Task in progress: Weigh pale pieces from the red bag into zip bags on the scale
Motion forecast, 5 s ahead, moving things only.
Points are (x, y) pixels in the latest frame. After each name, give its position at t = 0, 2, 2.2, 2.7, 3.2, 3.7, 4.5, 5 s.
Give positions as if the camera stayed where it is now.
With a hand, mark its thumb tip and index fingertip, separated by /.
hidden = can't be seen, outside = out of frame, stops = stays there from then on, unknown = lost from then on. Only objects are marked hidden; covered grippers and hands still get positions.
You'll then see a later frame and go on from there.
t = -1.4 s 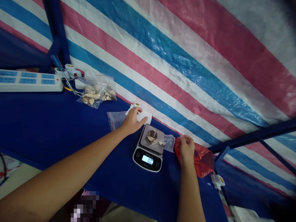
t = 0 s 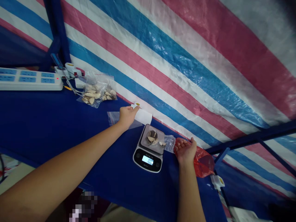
clear zip bag with pieces: (158, 140) (158, 140) (158, 140) (158, 140) (158, 140) (159, 144) (163, 140) (135, 112)
left hand: (140, 107)/(130, 114) (137, 120)/(136, 122) (137, 119)/(137, 122) (137, 120)/(136, 123) (140, 112)/(142, 114) (161, 131)/(163, 125) (176, 137)/(173, 131) (141, 98)/(139, 97)

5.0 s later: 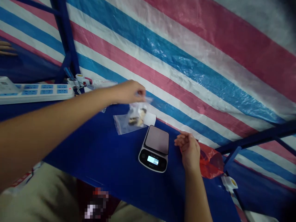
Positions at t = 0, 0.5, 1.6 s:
clear zip bag with pieces: (138, 114) (114, 101) (114, 101)
clear zip bag: (124, 125) (124, 125) (149, 221)
left hand: (143, 101)/(141, 100) (121, 120)/(111, 120) outside/(171, 220)
right hand: (189, 133)/(181, 133) (186, 133)/(178, 134) (201, 156)/(198, 150)

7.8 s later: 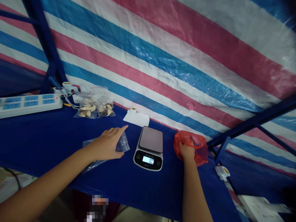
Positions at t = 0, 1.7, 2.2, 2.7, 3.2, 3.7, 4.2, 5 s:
clear zip bag: (112, 148) (125, 123) (130, 124) (134, 126) (144, 137) (142, 138) (142, 135) (144, 135)
handful of pale and brown pieces: hidden hidden hidden (192, 150) (188, 143) (160, 124) (159, 123) (160, 120)
left hand: (123, 150)/(127, 126) (134, 126)/(135, 109) (135, 127)/(138, 111) (137, 131)/(140, 113) (145, 146)/(152, 121) (147, 150)/(154, 122) (148, 147)/(152, 119) (148, 147)/(151, 119)

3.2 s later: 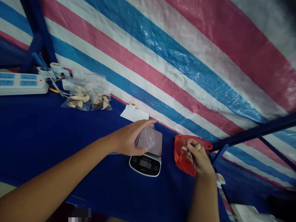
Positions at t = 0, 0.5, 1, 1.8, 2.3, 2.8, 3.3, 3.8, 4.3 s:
clear zip bag: (145, 139) (148, 143) (147, 139) (148, 139) (148, 138) (146, 138) (145, 140) (145, 141) (137, 129)
handful of pale and brown pieces: (191, 150) (171, 129) (169, 127) (169, 124) (170, 123) (164, 126) (157, 139) hidden hidden
left hand: (145, 149)/(156, 122) (149, 157)/(160, 124) (150, 153)/(157, 119) (150, 153)/(156, 119) (151, 152)/(155, 118) (151, 150)/(153, 116) (152, 153)/(158, 121) (151, 153)/(159, 123) (138, 137)/(148, 115)
right hand: (186, 145)/(187, 146) (153, 130)/(154, 127) (152, 122)/(150, 124) (155, 118)/(156, 124) (156, 117)/(156, 125) (152, 125)/(154, 124) (152, 140)/(143, 143) (148, 138)/(140, 133) (160, 131)/(158, 133)

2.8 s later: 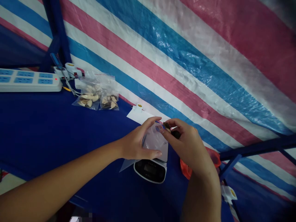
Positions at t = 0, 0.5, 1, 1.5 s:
clear zip bag: (153, 142) (151, 143) (151, 145) (143, 131)
handful of pale and brown pieces: (171, 129) (164, 143) hidden hidden
left hand: (159, 157)/(162, 119) (160, 159)/(167, 125) (159, 160)/(169, 127) (145, 140)/(156, 118)
right hand: (161, 129)/(162, 128) (161, 145)/(151, 148) (157, 143)/(149, 137) (169, 137)/(167, 138)

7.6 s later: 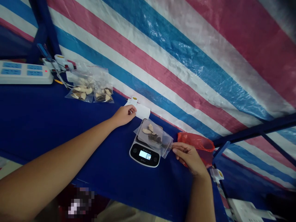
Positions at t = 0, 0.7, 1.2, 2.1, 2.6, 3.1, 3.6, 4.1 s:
single dark dried piece: (168, 147) (169, 158) (175, 152) (173, 152) (172, 151) (173, 149) (170, 146) (157, 143)
right hand: (175, 151)/(173, 147) (168, 162)/(168, 158) (177, 150)/(179, 151) (175, 151)/(174, 154) (174, 149)/(172, 153) (175, 145)/(176, 150) (172, 142)/(171, 145) (176, 141)/(175, 145)

